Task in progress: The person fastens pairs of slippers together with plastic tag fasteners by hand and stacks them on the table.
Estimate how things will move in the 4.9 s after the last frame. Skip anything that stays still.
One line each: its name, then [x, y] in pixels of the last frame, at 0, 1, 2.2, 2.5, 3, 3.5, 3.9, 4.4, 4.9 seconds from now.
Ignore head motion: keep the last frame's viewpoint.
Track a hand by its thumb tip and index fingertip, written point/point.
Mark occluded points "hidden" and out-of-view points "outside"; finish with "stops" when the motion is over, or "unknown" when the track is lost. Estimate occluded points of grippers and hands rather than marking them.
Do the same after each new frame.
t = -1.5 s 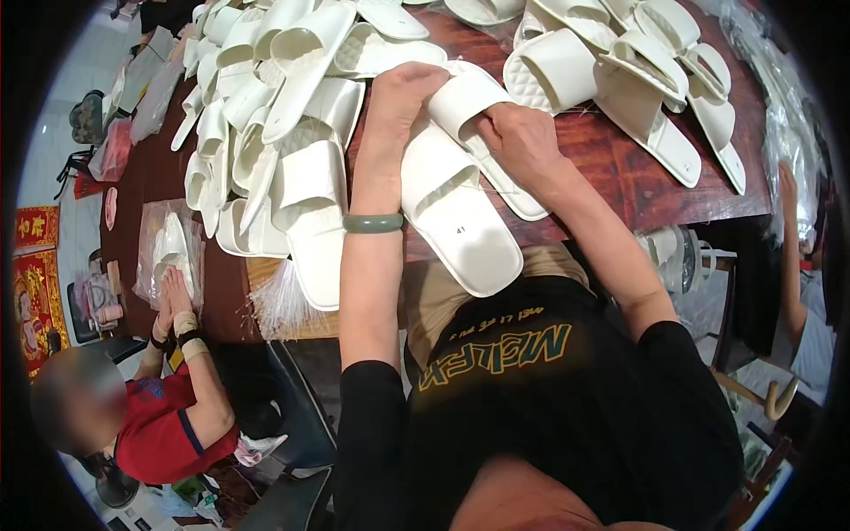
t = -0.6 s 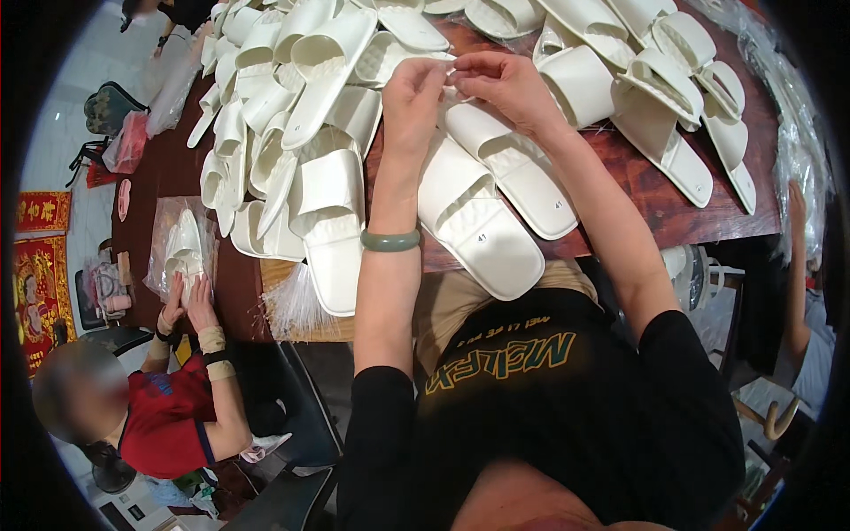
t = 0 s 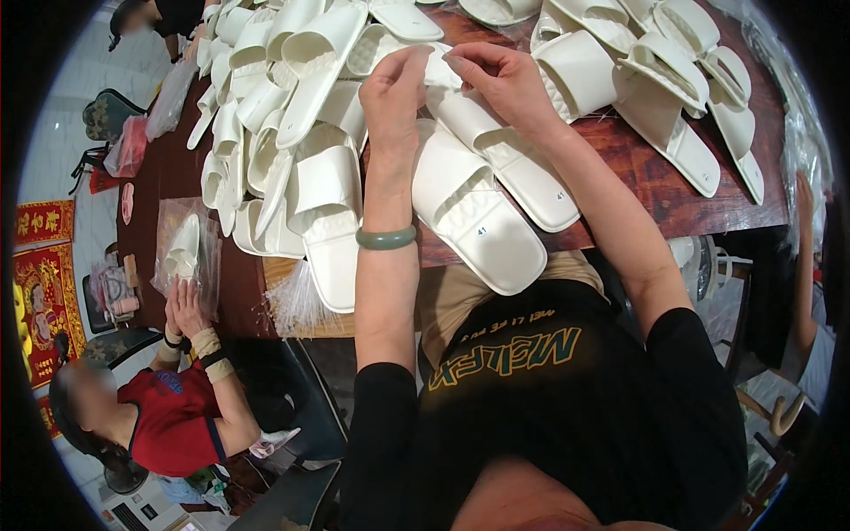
left hand: [421, 51]/[428, 49] [426, 57]/[434, 61] [444, 63]/[445, 56] [444, 62]/[445, 56] [442, 63]/[445, 54] [444, 61]/[444, 52] [446, 65]/[450, 57] stops

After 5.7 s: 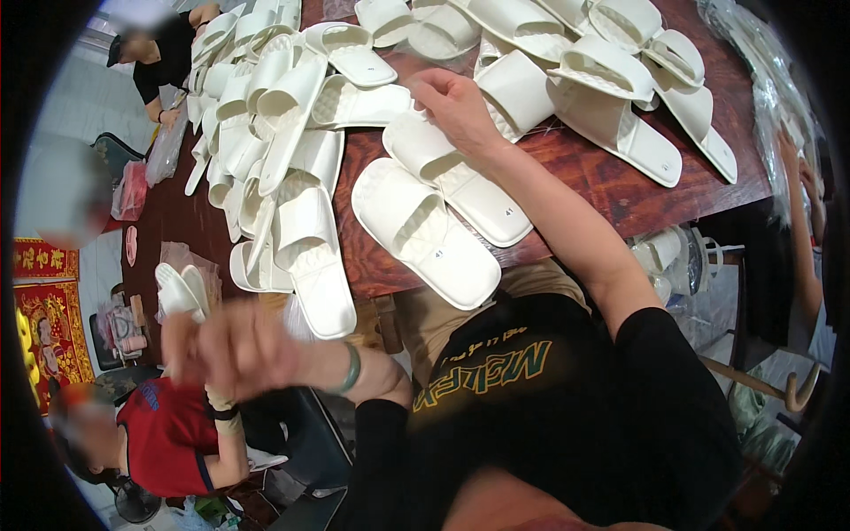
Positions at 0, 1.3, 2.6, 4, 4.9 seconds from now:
white slipper, left foot: [425, 232] [336, 232] hidden hidden hidden
white slipper, right foot: [454, 178] [433, 239] hidden hidden hidden
white slipper, left foot: hidden hidden hidden [659, 62] [704, 112]
white slipper, right foot: hidden hidden hidden [671, 31] [713, 52]
left hand: [193, 396]/[178, 360] [389, 251]/[389, 261] [119, 254]/[140, 206] [372, 273]/[387, 268] [459, 266]/[467, 261]
right hand: [413, 85]/[408, 90] [436, 73]/[427, 81] [394, 144]/[395, 144] [678, 16]/[679, 35] [735, 71]/[725, 72]

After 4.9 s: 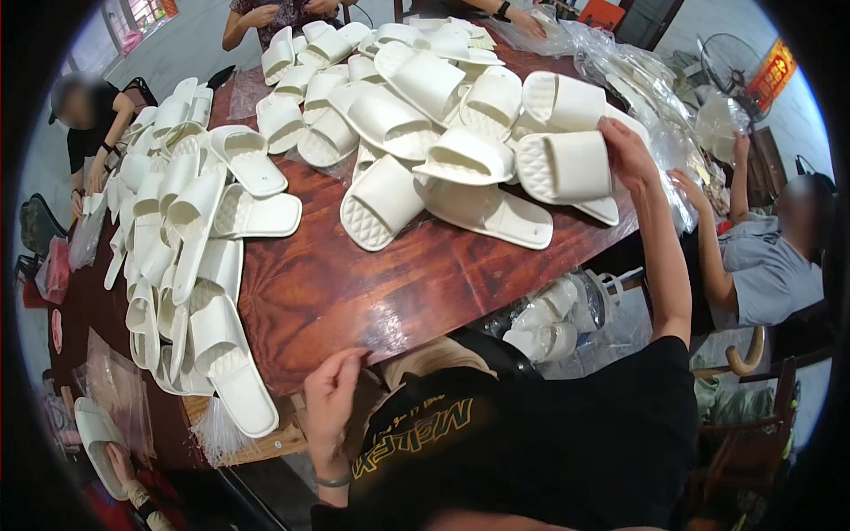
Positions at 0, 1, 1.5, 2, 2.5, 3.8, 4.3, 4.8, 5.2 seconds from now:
white slipper, left foot: [574, 167] [319, 317] [311, 326] stops
white slipper, right foot: [582, 106] [352, 271] [359, 273] stops
thin plastic tag fastener: hidden hidden hidden hidden hidden [380, 383] [308, 323] [303, 314] [301, 312]
left hand: [355, 359]/[362, 353] [251, 314]/[257, 302] [292, 405]/[299, 344] [289, 408]/[306, 351] [274, 412]/[304, 362] [196, 370]/[224, 314] [249, 259]/[251, 269] [259, 263]/[252, 288] [263, 271]/[256, 284]
right hand: [602, 119]/[593, 123] [344, 313]/[334, 280] [353, 401]/[338, 390] [344, 409]/[330, 399] [347, 423]/[338, 403] [365, 354]/[364, 367] [314, 312]/[310, 322] [309, 308]/[304, 317] [307, 306]/[300, 317]

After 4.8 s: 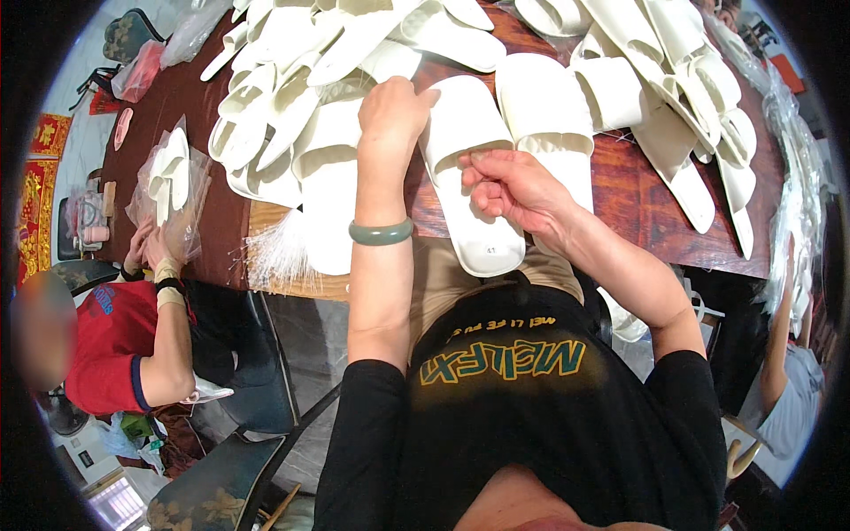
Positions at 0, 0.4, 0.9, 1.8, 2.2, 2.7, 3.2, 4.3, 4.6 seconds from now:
white slipper, right foot: [547, 139] [547, 139] [547, 139] [562, 155] [553, 160] [552, 161] [549, 163] [561, 164] [561, 164]
thin plastic tag fastener: [460, 159] [459, 157] [451, 166] [531, 76] [529, 79] [527, 79] [532, 82] [511, 54] [511, 41]
left hand: [428, 88]/[403, 111] [429, 97]/[411, 109] [417, 77]/[407, 86] [521, 74]/[519, 85] [527, 77]/[521, 88] [521, 79]/[516, 88] [530, 78]/[524, 88] [514, 58]/[518, 63] [514, 58]/[522, 62]
right hand: [479, 155]/[464, 163] [477, 152]/[461, 160] [469, 166]/[455, 172] [541, 259]/[531, 228] [562, 196]/[549, 178] [574, 216]/[557, 193] [561, 179]/[561, 162] [559, 152]/[558, 146] [524, 51]/[517, 50]

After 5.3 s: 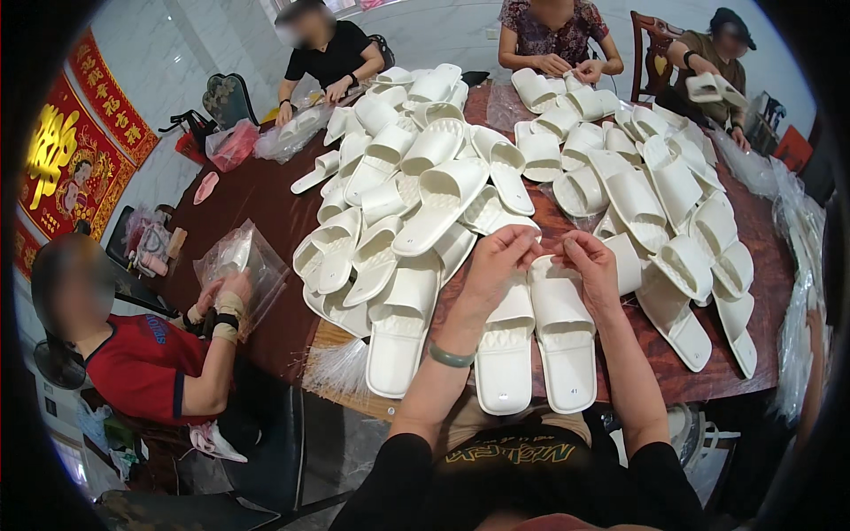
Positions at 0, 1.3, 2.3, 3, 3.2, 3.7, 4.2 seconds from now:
left hand: [530, 234]/[539, 233] [535, 246]/[538, 244] [544, 253]/[548, 246] [523, 227]/[531, 224] [529, 230]/[538, 227] [536, 242]/[541, 236] [536, 242]/[542, 235]
right hand: [568, 243]/[561, 238] [550, 251]/[546, 249] stops

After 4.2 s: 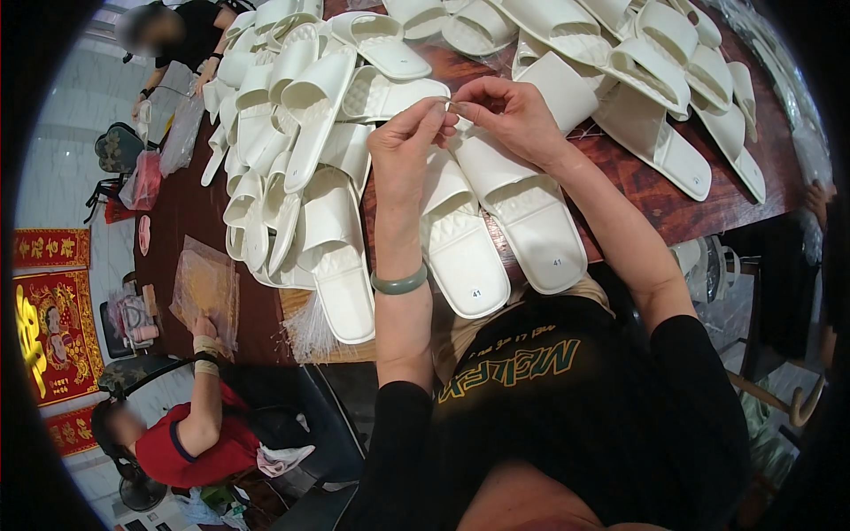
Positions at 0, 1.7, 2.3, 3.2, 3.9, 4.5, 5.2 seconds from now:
bunch of clear plastic bags: hidden [627, 65] [598, 156] [596, 105] [625, 64] outside [283, 32]
left hand: [438, 109]/[443, 97] [417, 137]/[418, 120] [352, 178]/[353, 168] [430, 127]/[435, 124] [435, 92]/[446, 101] [466, 72]/[478, 82] [471, 89]/[480, 95]
right hand: [462, 107]/[457, 103] [520, 115]/[529, 100] [609, 328]/[605, 279] [716, 258]/[761, 208] [703, 184]/[706, 164] outside [280, 64]/[289, 49]

